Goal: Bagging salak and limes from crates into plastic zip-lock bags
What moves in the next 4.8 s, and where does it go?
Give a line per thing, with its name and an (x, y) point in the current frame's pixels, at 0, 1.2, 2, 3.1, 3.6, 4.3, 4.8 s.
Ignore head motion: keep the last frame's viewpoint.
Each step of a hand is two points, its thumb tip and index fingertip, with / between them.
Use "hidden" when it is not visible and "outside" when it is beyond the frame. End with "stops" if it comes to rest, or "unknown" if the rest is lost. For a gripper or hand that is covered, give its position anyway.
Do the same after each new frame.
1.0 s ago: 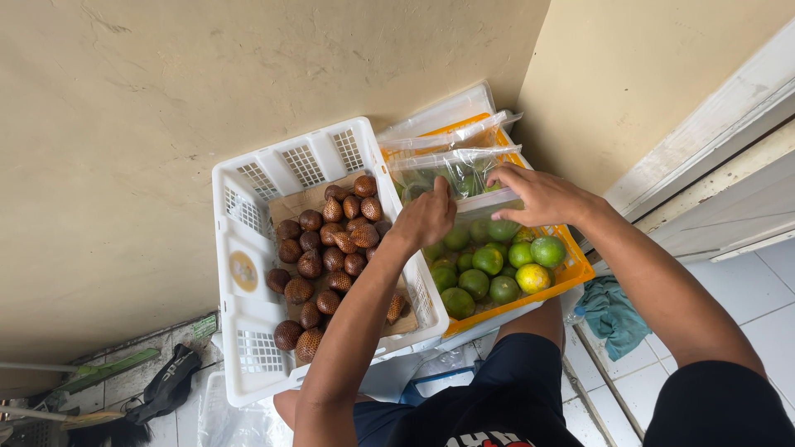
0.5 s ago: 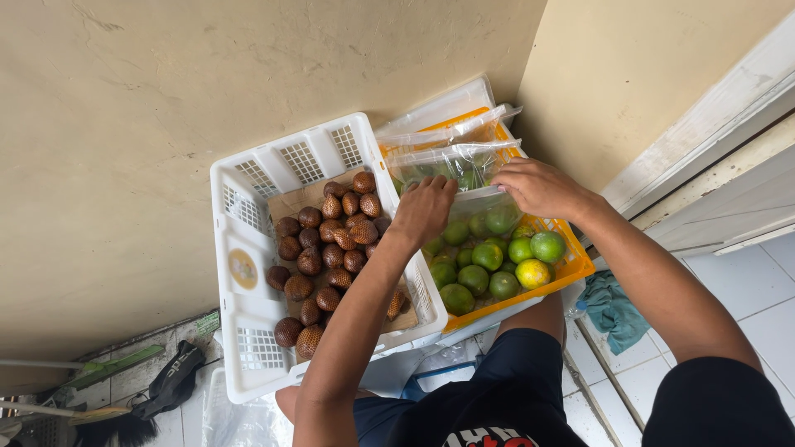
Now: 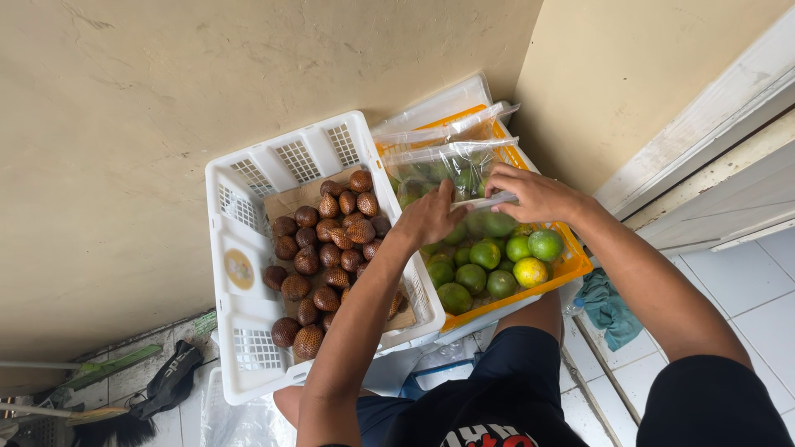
clear zip-lock bag filled with limes: (478, 222) (475, 218) (471, 202) (468, 208) (462, 209) (456, 203) (470, 207)
empty clear zip-lock bag with red seal: (434, 106) (434, 106) (434, 106) (434, 106) (434, 106) (439, 107) (431, 61)
left hand: (466, 209)/(452, 202) (445, 212)/(445, 209) (448, 206)/(446, 181) (447, 218)/(443, 200) (443, 220)/(438, 198) (441, 209)/(431, 183) (464, 234)/(435, 182)
right hand: (497, 206)/(488, 197) (486, 197)/(486, 199) (471, 181)/(464, 189) (471, 182)/(455, 175) (479, 144)/(474, 141) (479, 82)/(484, 82) outside

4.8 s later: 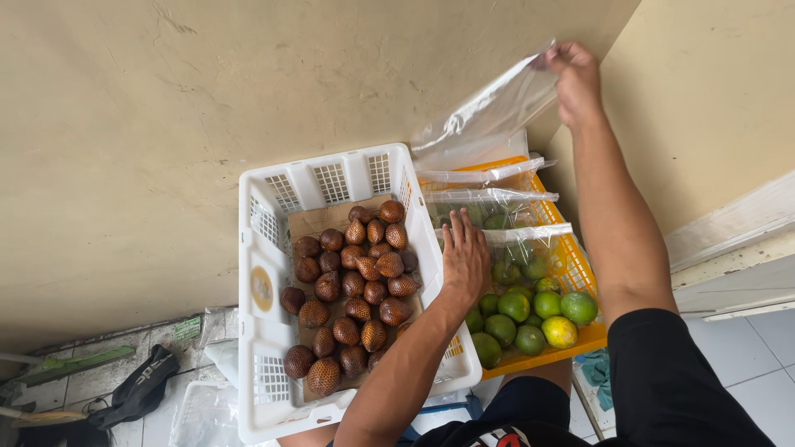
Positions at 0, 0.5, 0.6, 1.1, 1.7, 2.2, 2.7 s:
empty clear zip-lock bag with red seal: (487, 109) (532, 172) (528, 198) (483, 185) (486, 185) (492, 189) (493, 183)
left hand: (495, 281)/(473, 225) (482, 227)/(417, 197) (471, 223)/(447, 197) (405, 196)/(415, 187) (435, 198)/(438, 199) (446, 196)/(446, 206) (455, 197)/(454, 208)
right hand: (545, 55)/(548, 54) (664, 129)/(671, 125) (642, 139)/(642, 141) (541, 190)/(576, 147) (537, 180)/(563, 157) (503, 204)/(547, 169) (482, 208)/(489, 196)

